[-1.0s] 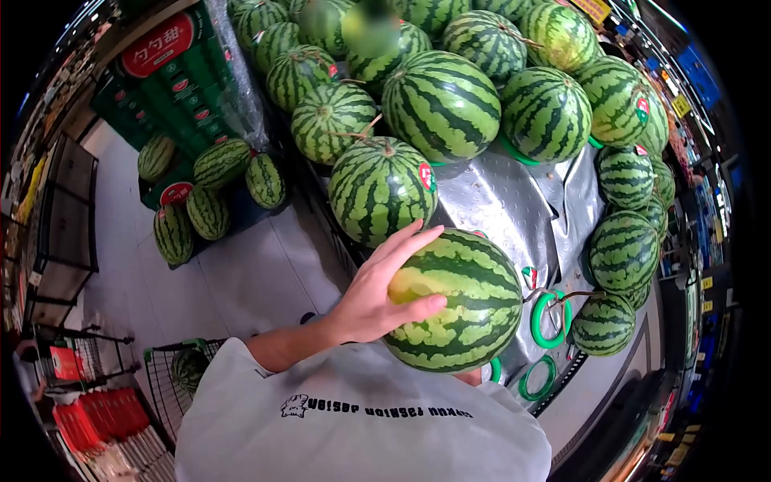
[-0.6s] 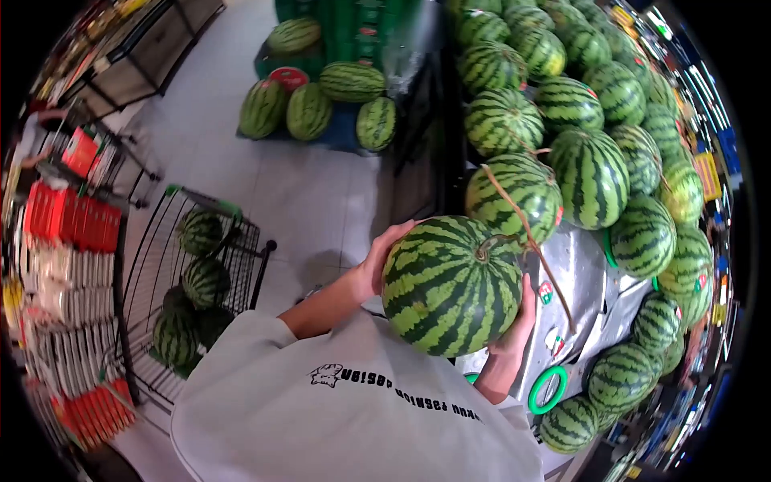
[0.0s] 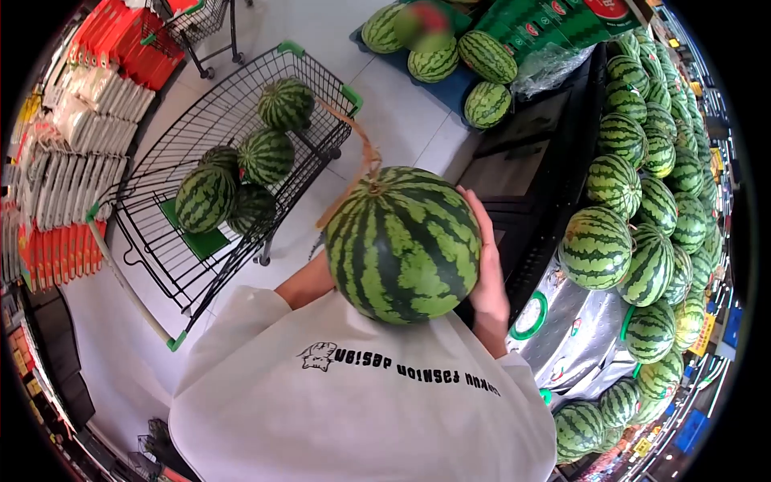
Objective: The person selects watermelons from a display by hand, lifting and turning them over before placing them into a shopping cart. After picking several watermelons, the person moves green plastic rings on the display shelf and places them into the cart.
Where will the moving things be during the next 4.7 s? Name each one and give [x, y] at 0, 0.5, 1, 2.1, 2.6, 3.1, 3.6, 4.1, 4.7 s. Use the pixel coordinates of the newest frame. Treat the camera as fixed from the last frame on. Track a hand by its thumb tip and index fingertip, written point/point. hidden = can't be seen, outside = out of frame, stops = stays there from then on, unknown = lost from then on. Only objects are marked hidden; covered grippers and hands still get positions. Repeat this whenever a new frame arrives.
striped watermelon with long dry stem: [404, 245] [259, 216] [296, 83] [176, 103] [172, 118] [186, 120] [205, 117] stops
wire shopping cart with green corners: [229, 187] [229, 187] [229, 187] [229, 187] [229, 187] [229, 187] [234, 179] [240, 179] [234, 171]
left hand: [382, 184]/[412, 194] [318, 176]/[347, 176] [283, 134]/[309, 128] [195, 126]/[209, 120] [187, 138]/[202, 135] [150, 166]/[148, 169] [137, 279]/[128, 300] [154, 302]/[152, 306] [178, 290]/[174, 291]
right hand: [490, 246]/[469, 195] [441, 193]/[414, 154] [405, 103]/[372, 108] [241, 84]/[240, 97] [228, 97]/[227, 109] [244, 102]/[247, 108] [306, 150]/[313, 150] [313, 134]/[324, 129] [297, 144]/[291, 130]

